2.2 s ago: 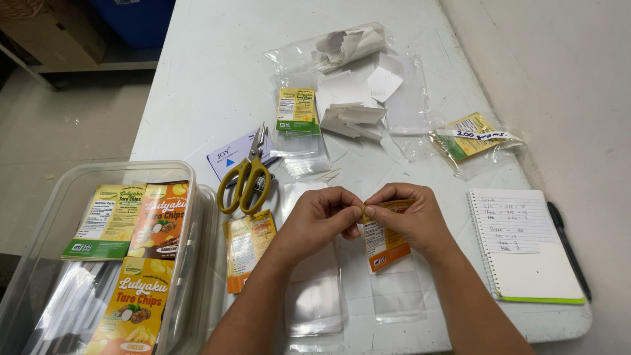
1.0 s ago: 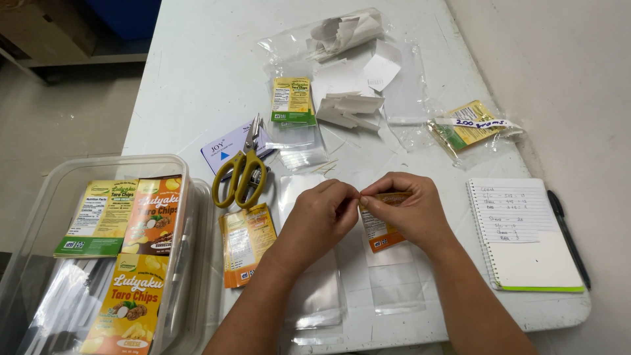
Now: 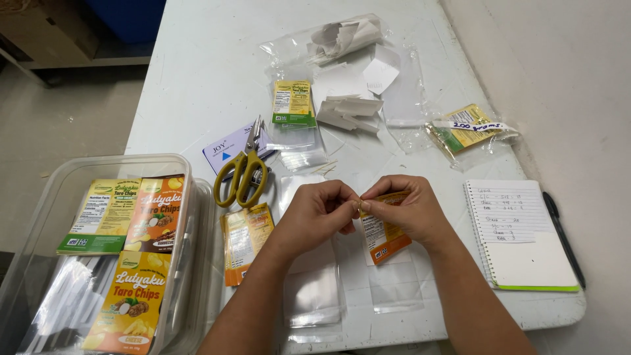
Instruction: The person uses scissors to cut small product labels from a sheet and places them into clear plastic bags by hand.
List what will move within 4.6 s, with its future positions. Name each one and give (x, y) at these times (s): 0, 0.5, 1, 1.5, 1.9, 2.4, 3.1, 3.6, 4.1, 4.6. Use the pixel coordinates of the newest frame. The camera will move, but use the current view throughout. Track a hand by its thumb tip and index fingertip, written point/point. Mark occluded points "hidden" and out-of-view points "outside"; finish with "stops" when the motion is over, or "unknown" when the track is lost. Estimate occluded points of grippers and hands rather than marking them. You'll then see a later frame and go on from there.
orange and yellow product label: (385, 229) (364, 183) (326, 174) (337, 161) (350, 167) (353, 168) (364, 174) (371, 201) (384, 205) (389, 219)
white label backing paper: hidden (366, 185) (326, 172) (337, 160) (349, 167) (348, 166) (359, 173) hidden hidden hidden
left hand: (356, 206)/(359, 210) (342, 190)/(345, 191) (350, 198)/(352, 201) (360, 198)/(347, 192) (326, 174)/(327, 178) (334, 181)/(341, 174) (337, 184)/(350, 169) (359, 195)/(358, 192) (361, 203)/(349, 185) (363, 226)/(370, 223)
right hand: (360, 211)/(363, 204) (359, 189)/(393, 156) (357, 191)/(355, 184) (357, 191)/(356, 184) (363, 186)/(356, 179) (368, 179)/(361, 175) (372, 183)/(371, 163) (367, 184)/(369, 184) (389, 207)/(392, 180) (397, 227)/(401, 208)

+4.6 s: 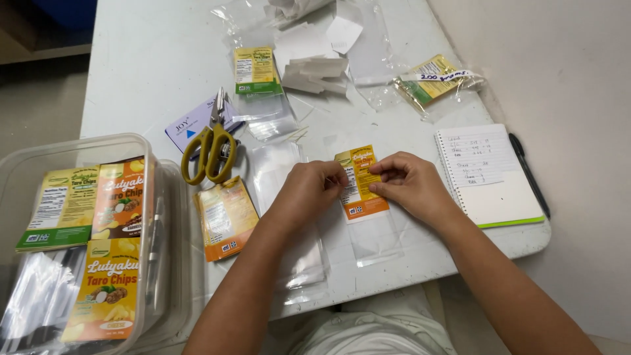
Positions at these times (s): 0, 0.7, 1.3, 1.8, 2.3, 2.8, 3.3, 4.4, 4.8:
left hand: (336, 192)/(343, 188) (339, 204)/(344, 186) (340, 205)/(345, 187) (341, 206)/(346, 186) (342, 205)/(345, 175) (343, 204)/(345, 175) (343, 205)/(346, 176) (347, 206)/(333, 168) (348, 209)/(330, 170)
right hand: (370, 189)/(373, 170) (370, 196)/(371, 176) (372, 196)/(372, 177) (372, 196)/(372, 177) (372, 197)/(370, 171) (373, 197)/(371, 171) (373, 196)/(369, 172) (369, 195)/(367, 162) (343, 170)/(340, 165)

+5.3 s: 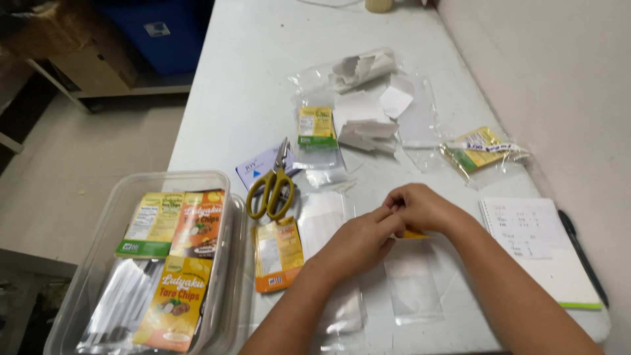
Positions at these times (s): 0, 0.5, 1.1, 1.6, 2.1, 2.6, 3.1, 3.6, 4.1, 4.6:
orange and yellow product label: (410, 231) (406, 225) (405, 233) (394, 241) (402, 242) (424, 228) (524, 227) stops
clear plastic bag with white patch: (410, 261) (410, 261) (410, 261) (410, 261) (415, 254) (434, 242) (530, 239) stops
white label backing paper: hidden (408, 238) (413, 270) (360, 123) (370, 118) stops
clear plastic bag with white patch: (330, 267) (330, 267) (330, 267) (330, 267) (330, 267) (330, 267) (330, 267) (330, 264) (365, 263) (412, 265)
left hand: (389, 241)/(400, 230) (392, 254)/(390, 248) (402, 287)/(404, 284) (345, 134)/(346, 130) (357, 130)/(359, 108) (327, 208)/(326, 180) (354, 343)/(337, 275) (339, 330)/(341, 292) (372, 334)/(368, 303) (280, 290)/(287, 264)
right hand: (389, 227)/(386, 224) (388, 226)/(389, 222) (386, 228)/(388, 221) (375, 265)/(382, 221) (412, 287)/(421, 217) (443, 255)/(447, 213) (477, 257)/(483, 227) (363, 293)/(353, 267) (381, 282)/(377, 241) (428, 283)/(418, 256)

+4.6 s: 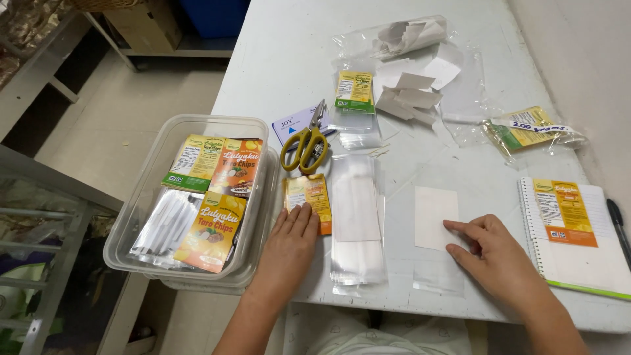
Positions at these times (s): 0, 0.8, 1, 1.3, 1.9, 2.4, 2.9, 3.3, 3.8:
orange and yellow product label: (308, 205) (408, 238) (432, 232) (441, 220) (457, 205) (453, 208) (454, 211) (458, 210) (462, 208)
left hand: (304, 238)/(314, 215) (400, 283)/(418, 261) (416, 283)/(435, 263) (419, 191)/(419, 182) (431, 174)/(434, 177) (427, 179)/(429, 182) (430, 183)/(429, 184) stops
right hand: (452, 249)/(445, 224) (432, 224)/(407, 212) (453, 212)/(429, 205) (461, 197)/(440, 193) (439, 173)/(440, 175) (430, 181)/(431, 178) (430, 183)/(432, 180) (431, 186)/(432, 181) (440, 184)/(439, 180)

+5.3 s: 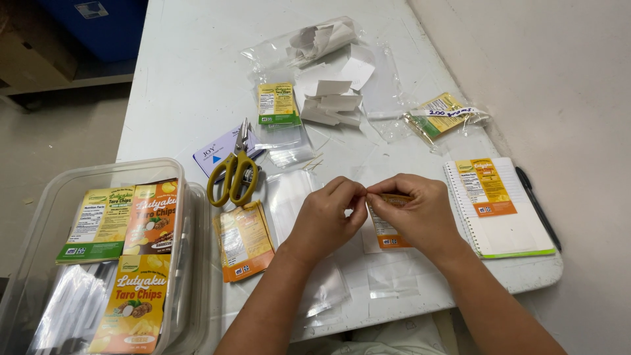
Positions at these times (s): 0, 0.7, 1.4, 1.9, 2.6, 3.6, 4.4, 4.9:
orange and yellow product label: (393, 221) (398, 225) (402, 232) (397, 231) (374, 206) (384, 175) (385, 212) (383, 213)
left hand: (363, 199)/(363, 197) (364, 201)/(367, 201) (368, 209)/(370, 212) (363, 207)/(366, 211) (366, 201)/(367, 203) (363, 184)/(372, 172) (366, 209)/(358, 190) (366, 227)/(369, 211)
right hand: (370, 198)/(369, 193) (371, 201)/(369, 197) (372, 213)/(372, 205) (367, 212)/(367, 204) (378, 193)/(380, 185) (398, 188)/(386, 173) (385, 207)/(384, 199) (395, 221)/(397, 204)

